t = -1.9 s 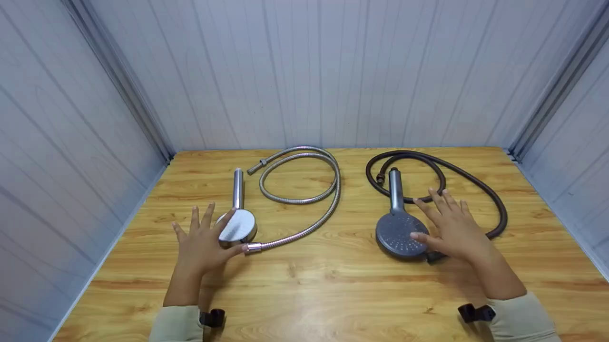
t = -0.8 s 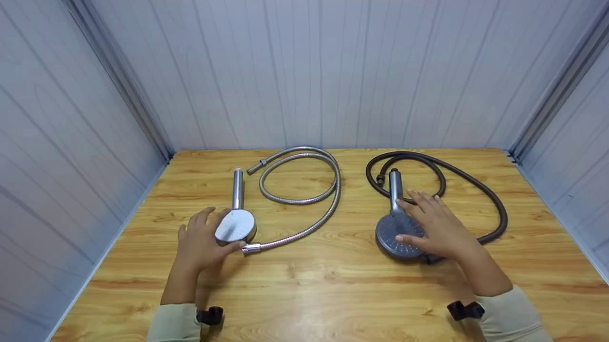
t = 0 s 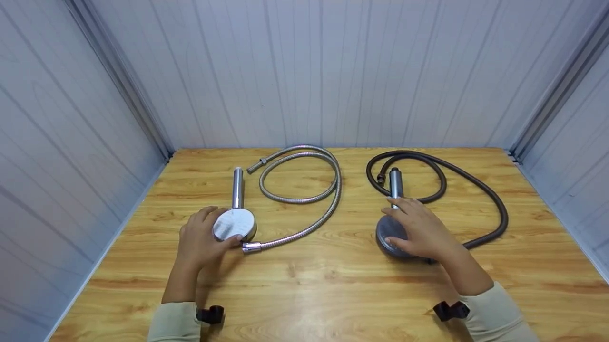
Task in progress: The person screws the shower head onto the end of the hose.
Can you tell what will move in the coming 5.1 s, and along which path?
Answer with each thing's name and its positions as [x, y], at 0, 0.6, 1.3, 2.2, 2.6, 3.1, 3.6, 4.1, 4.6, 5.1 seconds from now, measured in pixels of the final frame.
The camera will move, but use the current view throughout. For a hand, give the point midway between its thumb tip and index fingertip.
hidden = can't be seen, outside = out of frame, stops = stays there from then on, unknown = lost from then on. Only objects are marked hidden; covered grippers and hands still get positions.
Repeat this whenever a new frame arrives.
left hand: [231, 222] [232, 220] [230, 215] [232, 213] [233, 212] [236, 211] [240, 214] [243, 222] [242, 228] [243, 236]
right hand: [381, 223] [368, 225] [351, 225] [332, 226] [323, 228] [313, 230] [304, 232] [306, 231] [313, 230] [319, 230]

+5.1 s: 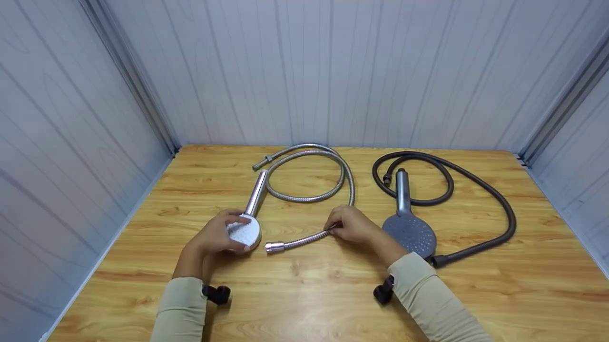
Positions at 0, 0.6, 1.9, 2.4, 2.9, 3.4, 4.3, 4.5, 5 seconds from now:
chrome shower head with white face: [249, 216] [252, 218] [254, 220] [251, 223] [249, 224] [247, 227] [250, 229] stops
left hand: [247, 233] [248, 236] [259, 219] [256, 221] [254, 222] [254, 221] [258, 221] stops
right hand: [324, 229] [330, 227] [307, 237] [308, 238] [315, 237] [315, 240] [301, 249] [304, 247] [303, 237]

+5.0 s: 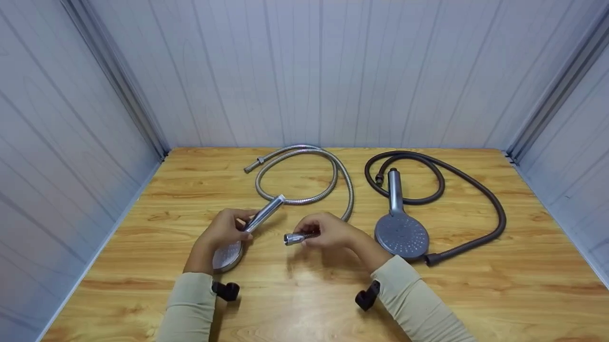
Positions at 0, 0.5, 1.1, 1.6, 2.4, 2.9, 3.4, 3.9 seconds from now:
chrome shower head with white face: [245, 232] [244, 233] [243, 236] [244, 235] [246, 236] [250, 236] [252, 237] [258, 241]
left hand: [253, 223] [251, 226] [251, 232] [251, 231] [255, 229] [259, 231] [262, 233] [266, 238]
right hand: [296, 239] [301, 235] [307, 233] [313, 230] [316, 223] stops

